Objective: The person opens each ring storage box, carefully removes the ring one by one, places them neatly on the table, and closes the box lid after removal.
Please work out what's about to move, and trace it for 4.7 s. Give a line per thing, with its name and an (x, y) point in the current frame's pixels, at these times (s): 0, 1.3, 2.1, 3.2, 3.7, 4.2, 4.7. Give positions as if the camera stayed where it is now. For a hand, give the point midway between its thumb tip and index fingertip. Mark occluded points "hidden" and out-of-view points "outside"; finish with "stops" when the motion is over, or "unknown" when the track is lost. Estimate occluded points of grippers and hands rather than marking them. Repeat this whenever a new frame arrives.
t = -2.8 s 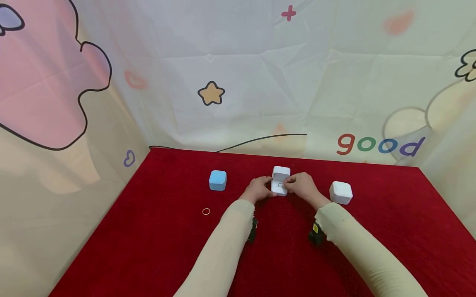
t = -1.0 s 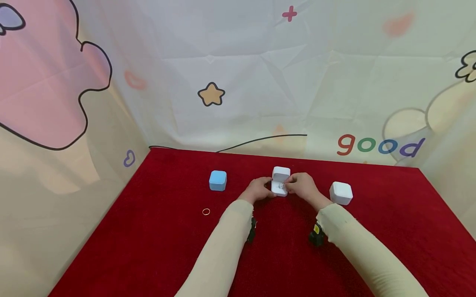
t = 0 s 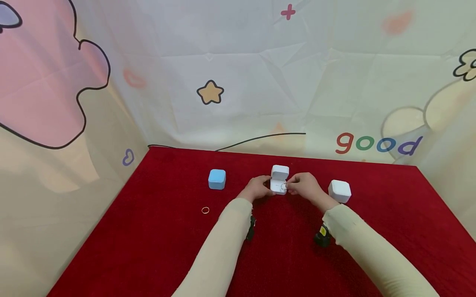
silver ring: (283, 186) (281, 199) (279, 205) (278, 215) stops
right hand: (285, 184) (283, 197) (281, 202) (279, 211) stops

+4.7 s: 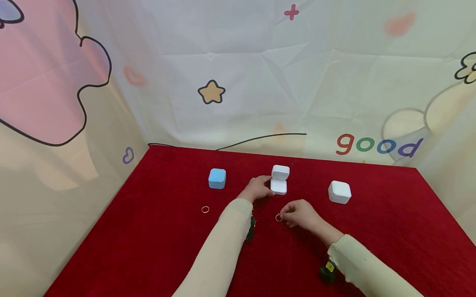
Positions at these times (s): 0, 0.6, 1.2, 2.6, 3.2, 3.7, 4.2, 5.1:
right hand: (280, 213) (279, 212) (279, 212) (285, 190) (288, 175) (288, 171) (287, 168) (284, 169)

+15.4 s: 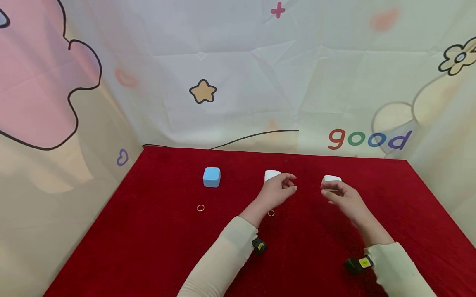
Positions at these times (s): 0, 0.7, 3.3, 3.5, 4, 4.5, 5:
left hand: (295, 181) (314, 185) (323, 189) stops
right hand: (318, 186) (334, 181) stops

